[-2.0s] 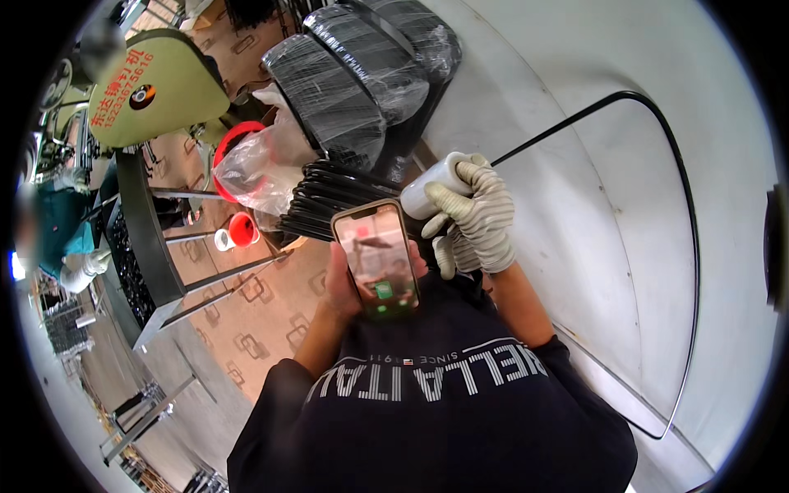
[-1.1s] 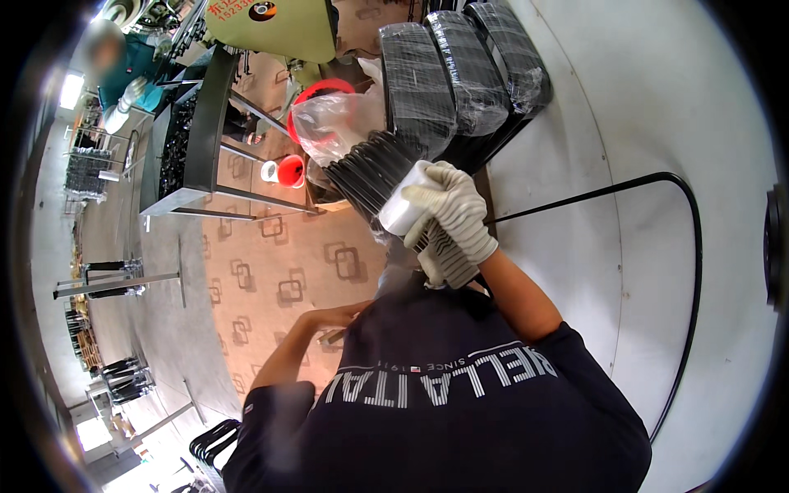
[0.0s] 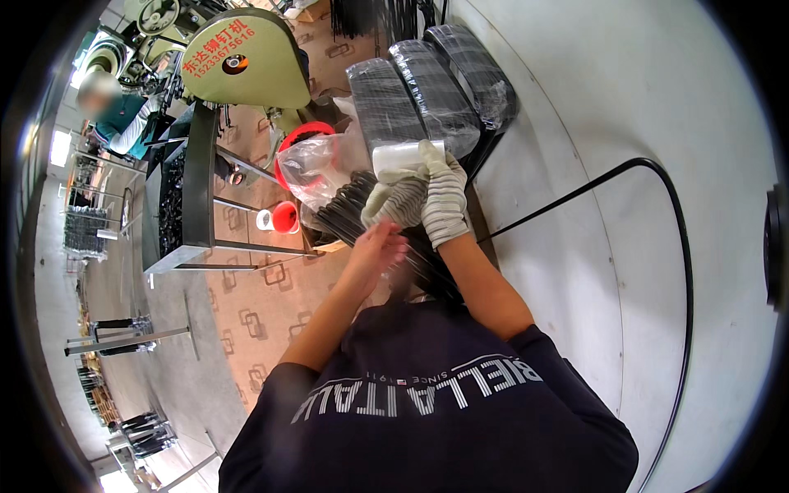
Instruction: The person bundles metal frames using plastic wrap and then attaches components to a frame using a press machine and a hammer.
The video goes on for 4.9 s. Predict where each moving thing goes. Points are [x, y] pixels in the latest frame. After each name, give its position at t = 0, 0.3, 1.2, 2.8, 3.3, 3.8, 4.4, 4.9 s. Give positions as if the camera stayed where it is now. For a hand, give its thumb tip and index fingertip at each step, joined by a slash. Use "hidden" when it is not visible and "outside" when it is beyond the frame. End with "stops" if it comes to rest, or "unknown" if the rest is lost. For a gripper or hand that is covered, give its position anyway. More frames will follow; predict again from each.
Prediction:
roll of clear plastic wrap: [407, 160] [384, 158] [405, 111] [389, 112] [389, 112] [389, 112] [387, 122] [395, 159]
left hand: [378, 220]/[393, 227] [367, 216]/[372, 222] [307, 202]/[307, 214] [311, 202]/[315, 179] [290, 134]/[343, 138] [305, 129]/[297, 109] [304, 200]/[336, 187] [378, 192]/[360, 169]
right hand: [427, 143]/[425, 148] [402, 144]/[402, 147] [401, 97]/[406, 87] [329, 231]/[331, 229] [298, 213]/[302, 206] [311, 200]/[313, 199] [374, 131]/[382, 111] [407, 148]/[401, 122]

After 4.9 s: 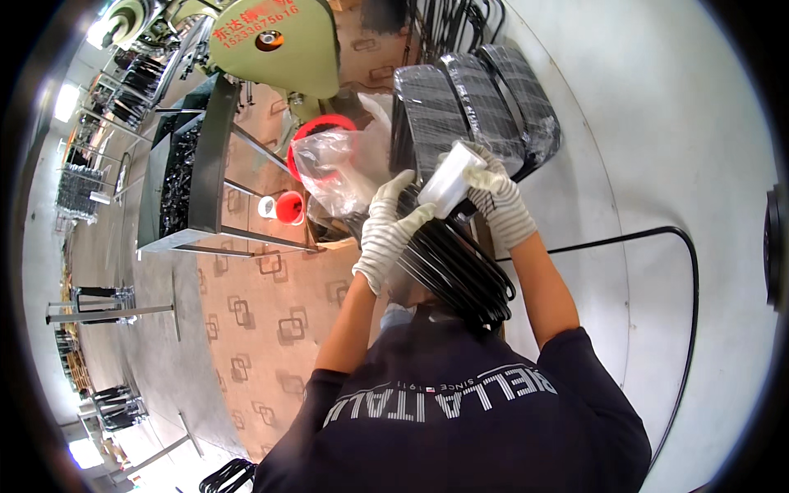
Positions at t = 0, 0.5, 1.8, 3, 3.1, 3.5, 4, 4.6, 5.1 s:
roll of clear plastic wrap: [450, 180] [522, 251] [434, 283] [469, 300] [469, 311] [474, 345] [442, 387] [438, 395] [433, 392]
bundle of black U-shaped metal frames: [446, 261] [446, 261] [382, 304] [372, 294] [373, 298] [378, 307] [360, 319] [357, 344] [351, 328]
left hand: [428, 211]/[410, 182] [475, 213]/[475, 220] [375, 314]/[378, 308] [398, 316]/[399, 307] [394, 327]/[396, 317] [403, 370]/[400, 359] [393, 380]/[385, 371] [444, 416]/[405, 386] [447, 390]/[403, 384]
right hand: [468, 173]/[460, 142] [551, 246]/[518, 220] [441, 285]/[430, 270] [468, 301]/[455, 288] [477, 311]/[458, 297] [468, 359]/[460, 333] [439, 406]/[432, 375] [437, 407]/[436, 378] [442, 416]/[429, 383]

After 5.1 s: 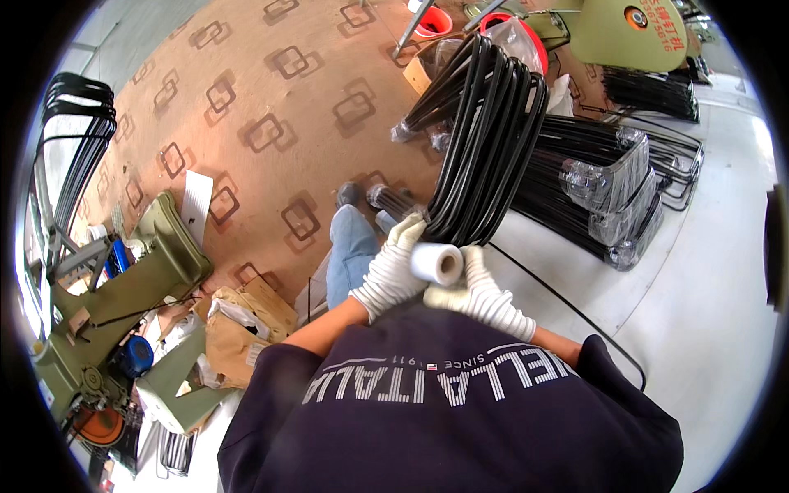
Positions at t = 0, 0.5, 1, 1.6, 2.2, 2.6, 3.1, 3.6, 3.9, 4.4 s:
roll of clear plastic wrap: [435, 264] [423, 253] [423, 246] [401, 196] [427, 172] [460, 196] [509, 235] [424, 189] [394, 136] hidden
bundle of black U-shaped metal frames: [491, 145] [491, 145] [491, 145] [491, 145] [491, 145] [491, 145] [511, 156] [515, 147] [469, 128] [528, 169]
left hand: [437, 276]/[421, 222] [437, 261]/[432, 233] [430, 258]/[423, 221] [408, 215]/[410, 181] [424, 202]/[439, 164] [416, 179]/[430, 185] [496, 207]/[517, 203] [439, 178]/[435, 150] [402, 127]/[394, 117] [434, 157]/[435, 150]
right hand: [430, 295]/[452, 253] [451, 226]/[423, 207] [436, 219]/[431, 202] [422, 229]/[414, 213] [526, 174]/[524, 163] [449, 190]/[445, 178] [496, 237]/[500, 217] [513, 197]/[488, 199] [451, 146]/[439, 142] [467, 165]/[460, 157]

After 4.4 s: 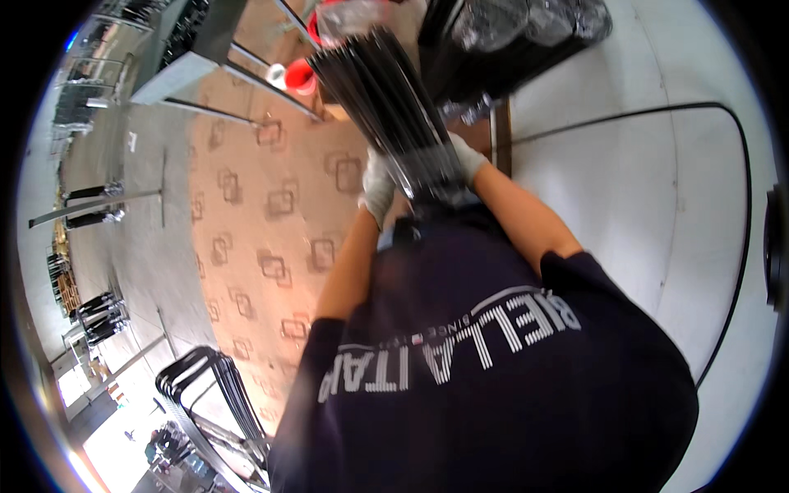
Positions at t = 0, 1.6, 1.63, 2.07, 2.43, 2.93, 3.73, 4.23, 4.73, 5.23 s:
roll of clear plastic wrap: hidden hidden hidden hidden [463, 92] [409, 121] [436, 85] [458, 56] [399, 121] [439, 106]
bundle of black U-shaped metal frames: [388, 117] [388, 117] [388, 117] [388, 117] [412, 98] [450, 104] [446, 106] [423, 119] stops
left hand: [394, 162]/[392, 156] [415, 115]/[416, 114] [415, 112]/[415, 111] [424, 110]/[419, 106] [442, 136]/[433, 111] [389, 124]/[414, 122] [502, 89]/[493, 79] [474, 59]/[474, 58] [409, 139]/[400, 119] [452, 63]/[449, 46]
right hand: [414, 140]/[409, 138] [392, 103]/[393, 100] [391, 103]/[393, 99] [438, 92]/[439, 94] [441, 85]/[454, 82] [464, 54]/[462, 58] [502, 75]/[491, 81] [466, 42]/[466, 40] [463, 108]/[451, 114] [459, 89]/[451, 94]

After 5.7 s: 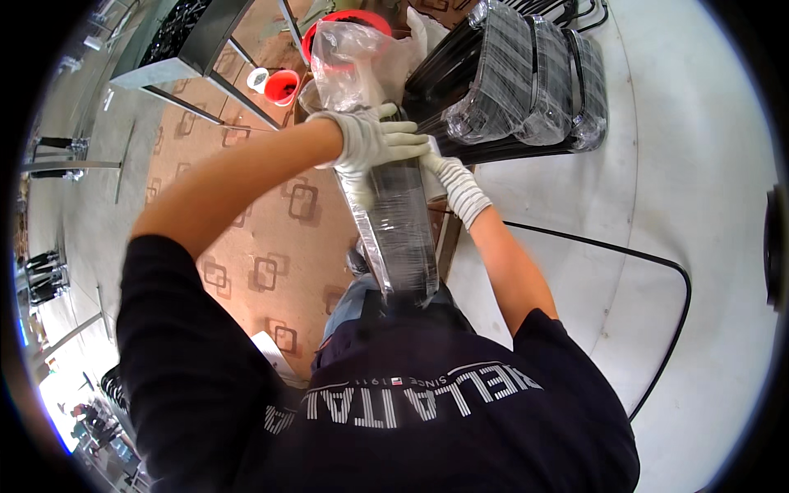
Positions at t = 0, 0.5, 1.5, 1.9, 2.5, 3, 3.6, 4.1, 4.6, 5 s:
roll of clear plastic wrap: [432, 170] [425, 175] [289, 178] [311, 194] [345, 151] [389, 103] [282, 197] [328, 182] [384, 168] [333, 116]
bundle of black U-shaped metal frames: [394, 212] [386, 205] [339, 161] [362, 211] [380, 222] [360, 220] [367, 229] [343, 209] [337, 214] [324, 206]
left hand: [357, 203]/[425, 145] [328, 176]/[417, 167] [299, 187]/[303, 181] [323, 191]/[309, 179] [307, 129]/[301, 138] [358, 132]/[369, 124] [276, 176]/[282, 188] [286, 191]/[278, 192] [350, 129]/[353, 130] [328, 78]/[342, 97]
right hand: [416, 152]/[422, 162] [410, 163]/[409, 170] [297, 168]/[306, 150] [397, 138]/[391, 141] [400, 175]/[391, 182] [381, 79]/[391, 105] [380, 174]/[388, 191] [345, 175]/[331, 174] [393, 137]/[379, 151] [341, 90]/[361, 115]

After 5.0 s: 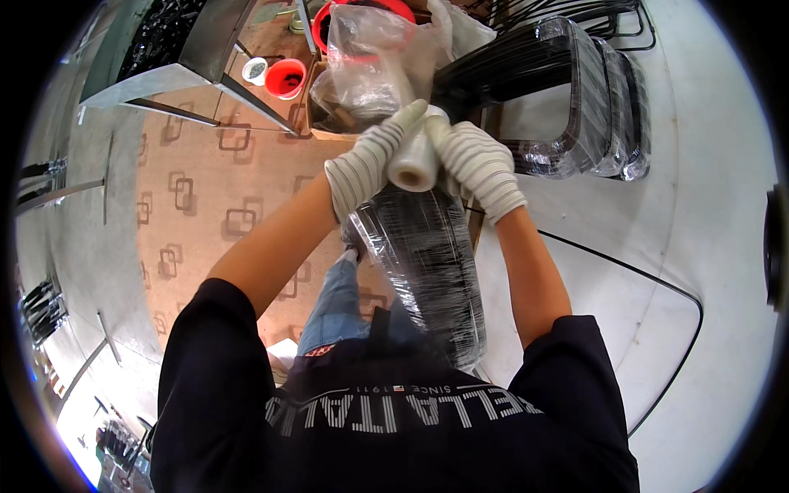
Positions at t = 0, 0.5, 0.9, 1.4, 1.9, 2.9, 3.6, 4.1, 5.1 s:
roll of clear plastic wrap: [418, 150] [292, 202] [277, 217] [346, 181] [421, 149] hidden hidden [439, 193] [569, 282]
bundle of black U-shaped metal frames: [422, 261] [395, 266] [393, 276] [393, 276] [393, 276] [400, 273] [396, 285] [394, 284] [619, 289]
left hand: [412, 103]/[420, 123] [334, 175]/[297, 149] [310, 191]/[283, 180] [329, 227]/[311, 224] [389, 163]/[406, 152] [358, 267]/[357, 254] [341, 235]/[354, 211] [337, 217]/[368, 203] [493, 209]/[503, 206]
right hand: [433, 122]/[449, 150] [404, 213]/[400, 225] [373, 219]/[358, 228] [388, 227]/[371, 232] [418, 129]/[413, 144] [395, 228]/[383, 238] [426, 194]/[413, 198] [430, 211]/[438, 188] [582, 283]/[578, 251]

